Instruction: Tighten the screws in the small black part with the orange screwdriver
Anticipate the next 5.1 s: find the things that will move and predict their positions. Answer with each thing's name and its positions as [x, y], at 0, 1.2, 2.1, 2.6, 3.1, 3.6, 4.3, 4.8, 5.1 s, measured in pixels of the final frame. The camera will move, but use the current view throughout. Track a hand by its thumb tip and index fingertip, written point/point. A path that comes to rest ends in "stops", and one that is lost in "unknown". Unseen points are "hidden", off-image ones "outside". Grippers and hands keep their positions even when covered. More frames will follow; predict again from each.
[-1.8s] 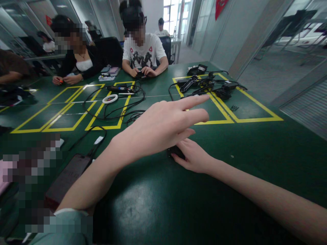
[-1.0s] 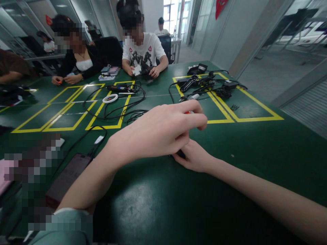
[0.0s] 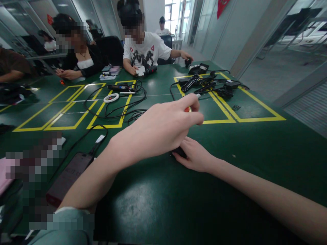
orange and black screwdriver: [187, 110] hidden hidden hidden [173, 122] [173, 122] [176, 122] [168, 131] [171, 127]
small black part: [177, 152] hidden [177, 152] [174, 150] [172, 145] [173, 144] [175, 145] stops
left hand: [186, 124]/[194, 129] [191, 130]/[189, 133] [184, 124]/[192, 129] [188, 124]/[197, 128] [185, 97]/[180, 122] [186, 103]/[180, 114] [194, 109]/[183, 115] [182, 126]/[175, 125] [187, 116]/[189, 114]

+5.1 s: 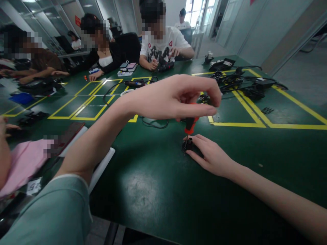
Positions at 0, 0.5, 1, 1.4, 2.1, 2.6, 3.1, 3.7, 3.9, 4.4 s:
orange and black screwdriver: [191, 125] hidden hidden hidden hidden hidden [193, 117] [197, 113] [196, 114] [191, 113]
left hand: [212, 114]/[214, 113] [213, 112]/[210, 113] [204, 116]/[213, 120] [206, 112]/[218, 114] [207, 120]/[216, 122] [218, 121]/[218, 121] [207, 55]/[204, 90] [180, 128]/[183, 135] [181, 145]/[188, 140] [190, 151]/[189, 139]
right hand: [188, 150]/[183, 145] [187, 150]/[184, 145] [187, 150]/[183, 144] [189, 145]/[183, 140] [194, 143]/[190, 131] [190, 130]/[197, 136] [185, 130]/[185, 133] [186, 127]/[193, 120] [184, 130]/[189, 127] [188, 130]/[188, 114]

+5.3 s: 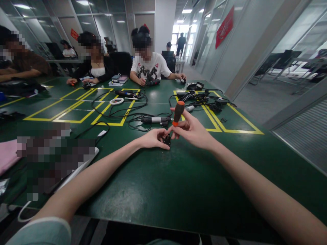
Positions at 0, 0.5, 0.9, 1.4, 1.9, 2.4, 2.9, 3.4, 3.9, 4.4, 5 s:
orange and black screwdriver: [177, 117] [178, 118] [178, 115] [178, 115] [181, 117] [180, 118] [179, 116] [179, 117] [186, 121] [179, 117] [178, 115]
left hand: [171, 151]/[169, 140] [170, 151]/[168, 139] [164, 141]/[168, 138] [169, 137]/[167, 139] stops
right hand: [168, 130]/[167, 113] [167, 132]/[174, 132] [167, 130]/[171, 133] [169, 130]/[169, 123] [167, 131]/[172, 123] [168, 132]/[175, 132] [169, 132]/[169, 119] [168, 131]/[172, 120] [167, 134]/[176, 134] [168, 132]/[173, 138] [170, 132]/[170, 121]

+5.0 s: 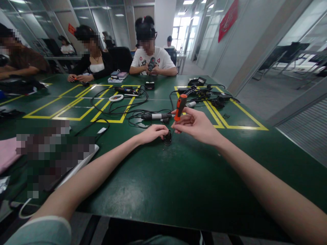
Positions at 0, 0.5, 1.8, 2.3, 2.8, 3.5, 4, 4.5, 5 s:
right hand: [171, 129]/[170, 117] [168, 131]/[175, 128] [169, 125]/[171, 125] [169, 128]/[172, 127] [172, 124]/[177, 117] [170, 125]/[170, 114] [172, 125]/[174, 107] [169, 125]/[173, 117] [170, 126]/[171, 113]

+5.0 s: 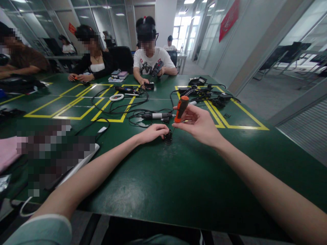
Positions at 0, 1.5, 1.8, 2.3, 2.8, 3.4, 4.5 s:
right hand: [170, 125]/[172, 112] [176, 124]/[178, 109] [176, 125]/[176, 107] [176, 124]/[171, 113] [176, 124]/[178, 109] [176, 124]/[178, 106] [175, 124]/[178, 102]

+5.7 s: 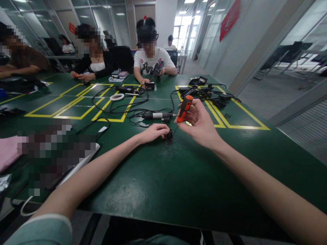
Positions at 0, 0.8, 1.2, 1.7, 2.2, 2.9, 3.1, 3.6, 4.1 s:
right hand: [176, 125]/[182, 108] [175, 123]/[183, 107] [177, 124]/[178, 114] [174, 124]/[173, 119] [172, 122]/[173, 113] [173, 125]/[172, 120] [173, 125]/[173, 119] [172, 123]/[173, 121] [174, 128]/[172, 121]

